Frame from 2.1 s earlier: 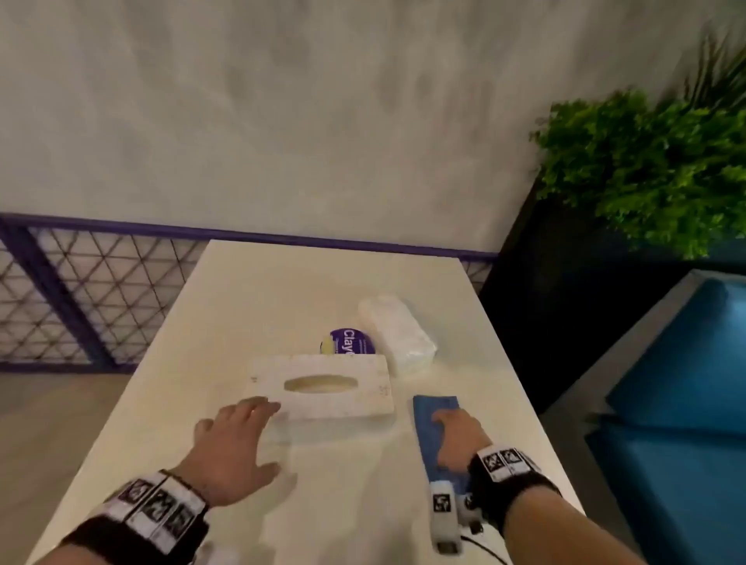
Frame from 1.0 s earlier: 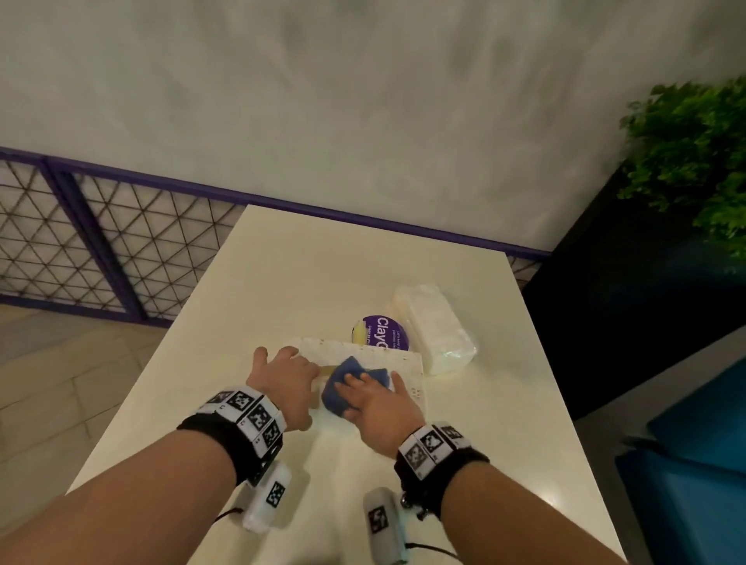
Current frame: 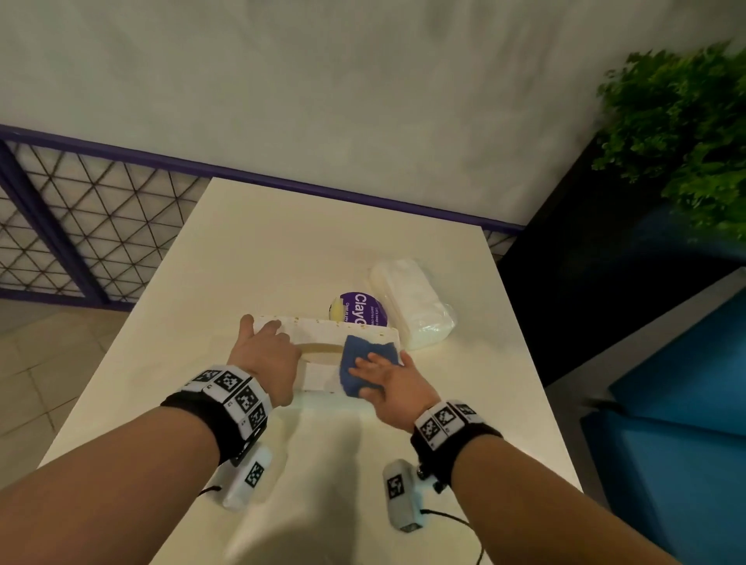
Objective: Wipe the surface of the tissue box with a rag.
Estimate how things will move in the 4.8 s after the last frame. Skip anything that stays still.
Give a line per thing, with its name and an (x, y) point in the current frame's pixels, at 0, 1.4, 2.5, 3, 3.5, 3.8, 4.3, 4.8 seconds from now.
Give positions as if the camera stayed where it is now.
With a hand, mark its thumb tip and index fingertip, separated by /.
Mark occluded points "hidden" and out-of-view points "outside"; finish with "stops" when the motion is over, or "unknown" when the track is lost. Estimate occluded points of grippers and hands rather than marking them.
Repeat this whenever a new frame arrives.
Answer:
blue rag: (367, 365) (382, 345) (445, 363) (337, 352) (333, 361) (332, 350) (334, 343) (326, 353)
white plastic tissue box: (328, 355) (314, 361) (323, 373) (317, 368) (316, 369) (314, 370) (313, 373) (315, 364)
left hand: (285, 386)/(288, 363) (339, 387)/(340, 382) (303, 385)/(328, 362) (316, 420)/(298, 373) (316, 423)/(298, 376) (316, 424)/(297, 374) (304, 433)/(296, 376) (305, 432)/(299, 372)
right hand: (363, 386)/(350, 363) (366, 369)/(367, 337) (442, 356)/(438, 356) (335, 375)/(333, 343) (328, 384)/(327, 355) (331, 369)/(337, 352) (335, 362)/(335, 340) (325, 369)/(324, 343)

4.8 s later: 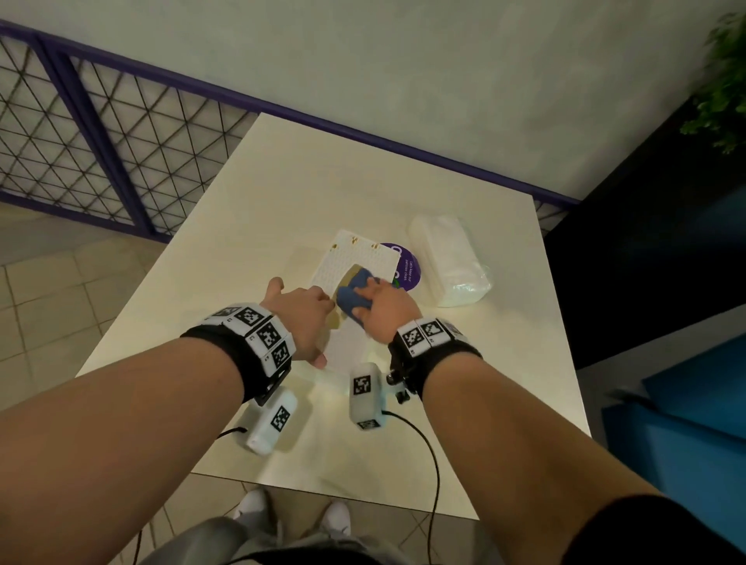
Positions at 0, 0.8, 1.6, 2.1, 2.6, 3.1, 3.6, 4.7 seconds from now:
blue rag: (358, 294) (441, 270) (360, 300) (363, 272) (346, 288) (385, 303) (384, 297) (349, 321)
white plastic tissue box: (347, 299) (347, 326) stops
left hand: (331, 362)/(330, 307) (322, 365)/(319, 296) (312, 367)/(317, 298) (311, 363)/(318, 294) (315, 365)/(319, 289) (309, 361)/(318, 290) (305, 364)/(318, 292) (311, 369)/(317, 298)
right hand: (356, 308)/(357, 284) (443, 263)/(440, 267) (359, 318)/(362, 300) (352, 291)/(361, 261) (347, 316)/(335, 279) (363, 325)/(382, 294) (371, 311)/(394, 292) (342, 337)/(360, 306)

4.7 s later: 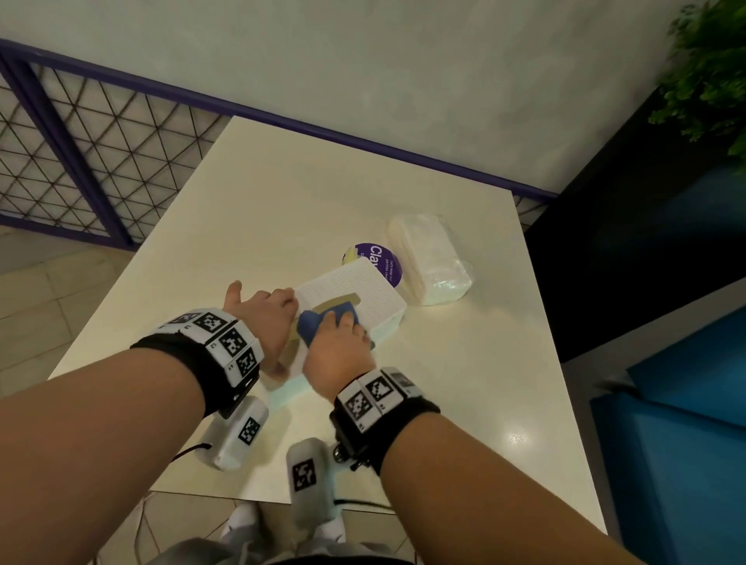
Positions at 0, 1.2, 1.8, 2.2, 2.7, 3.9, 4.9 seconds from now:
blue rag: (328, 324) (287, 343) (332, 276) (280, 321) (339, 323) (332, 332) (383, 256)
white plastic tissue box: (326, 326) (327, 321) (317, 327) (328, 320) (325, 328) (336, 320) (359, 290)
left hand: (288, 375)/(293, 301) (284, 397)/(257, 314) (284, 395)/(257, 308) (286, 395)/(259, 312) (321, 398)/(312, 304) (328, 372)/(301, 345) (336, 290)/(347, 264)
right hand: (320, 340)/(338, 308) (278, 376)/(270, 339) (313, 293)/(319, 271) (272, 350)/(257, 322) (324, 349)/(324, 309) (337, 352)/(341, 336) (358, 285)/(368, 230)

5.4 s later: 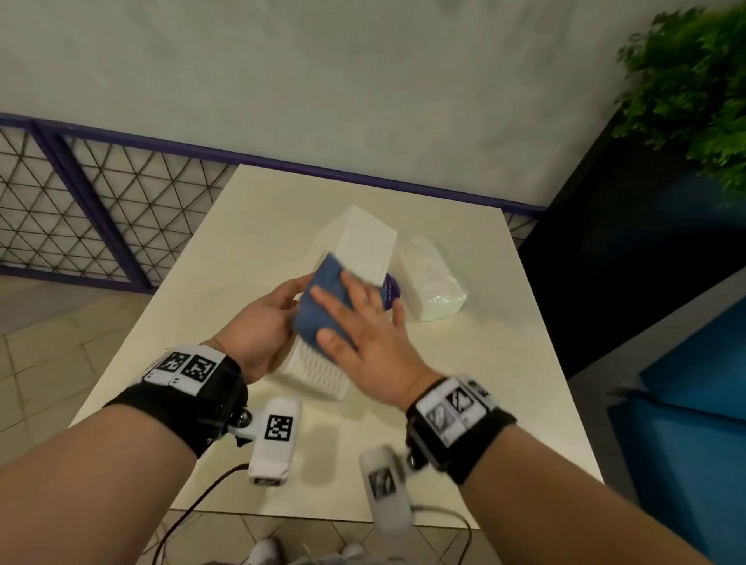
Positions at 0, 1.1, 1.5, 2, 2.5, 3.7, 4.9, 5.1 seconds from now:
blue rag: (326, 306) (392, 236) (369, 239) (312, 235) (299, 250) (342, 290) (301, 276) (380, 234)
white plastic tissue box: (338, 301) (315, 318) (266, 277) (332, 253) (332, 265) (313, 265) (322, 286) (310, 288)
left hand: (308, 313)/(322, 284) (307, 319)/(321, 290) (347, 322)/(327, 242) (321, 281)/(289, 243) (311, 296)/(285, 264) (284, 328)/(263, 268) (286, 339)/(256, 286) (282, 336)/(252, 282)
right hand: (321, 328)/(315, 285) (366, 238)/(389, 238) (333, 224)/(362, 235) (279, 247)/(291, 213) (271, 270)/(275, 230) (336, 271)/(344, 275) (291, 270)/(307, 234) (366, 218)/(382, 218)

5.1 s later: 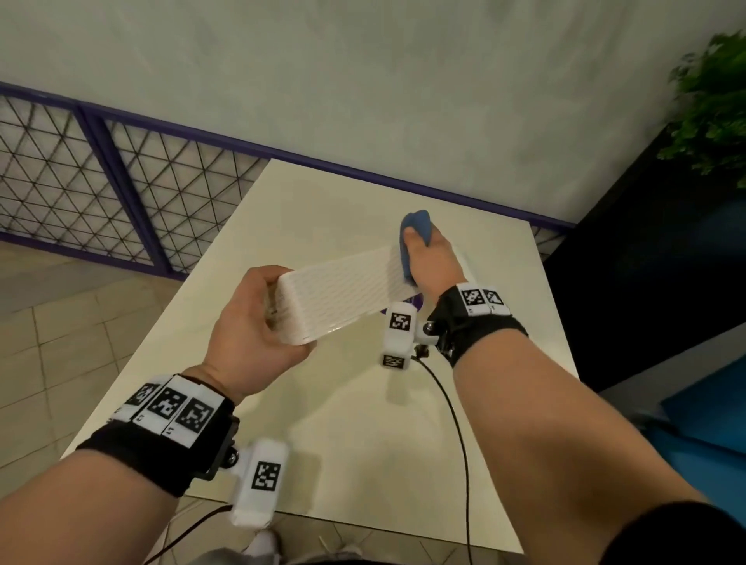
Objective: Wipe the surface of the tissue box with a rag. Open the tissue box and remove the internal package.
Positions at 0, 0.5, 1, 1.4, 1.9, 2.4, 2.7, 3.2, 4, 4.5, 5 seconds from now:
blue rag: (415, 241) (375, 271) (393, 280) (443, 293) (400, 276) (384, 258) (356, 254) (357, 263) (420, 292) (465, 413) hidden
white plastic tissue box: (347, 291) (346, 295) (343, 299) (352, 313) (289, 292) (359, 282) (340, 289) (341, 293) (379, 300) (337, 338) (334, 332)
left hand: (315, 337)/(292, 281) (313, 343)/(291, 286) (306, 346)/(293, 280) (292, 353)/(293, 283) (331, 324)/(338, 259) (328, 329)/(321, 265) (327, 332)/(316, 268) (329, 337)/(315, 277) (339, 343)/(335, 282) (361, 390)/(384, 346) (352, 395)/(365, 363)
right hand: (404, 225)/(417, 225) (371, 259)/(386, 235) (384, 272)/(405, 250) (424, 277)/(430, 295) (382, 262)/(385, 275) (376, 244)/(387, 223) (336, 258)/(356, 223) (346, 254)/(360, 227) (437, 260)/(430, 260) (479, 398)/(467, 383) (363, 375)/(353, 327)

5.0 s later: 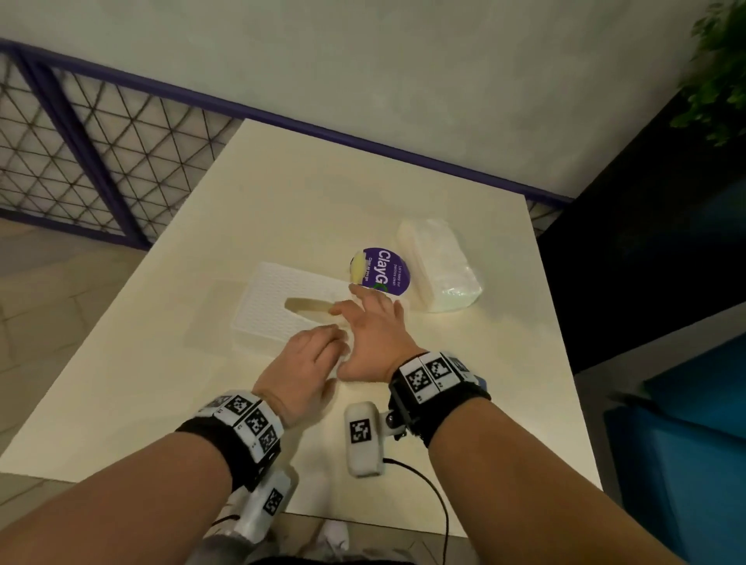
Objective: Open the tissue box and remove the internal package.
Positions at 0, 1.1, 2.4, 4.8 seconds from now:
white plastic tissue box: (309, 316) (334, 312) (322, 300) (325, 232)
left hand: (329, 383)/(343, 350) (314, 331)/(287, 268) (303, 340)/(293, 271) unknown
right hand: (341, 364)/(331, 311) (309, 346)/(318, 287) (299, 356)/(329, 246) unknown

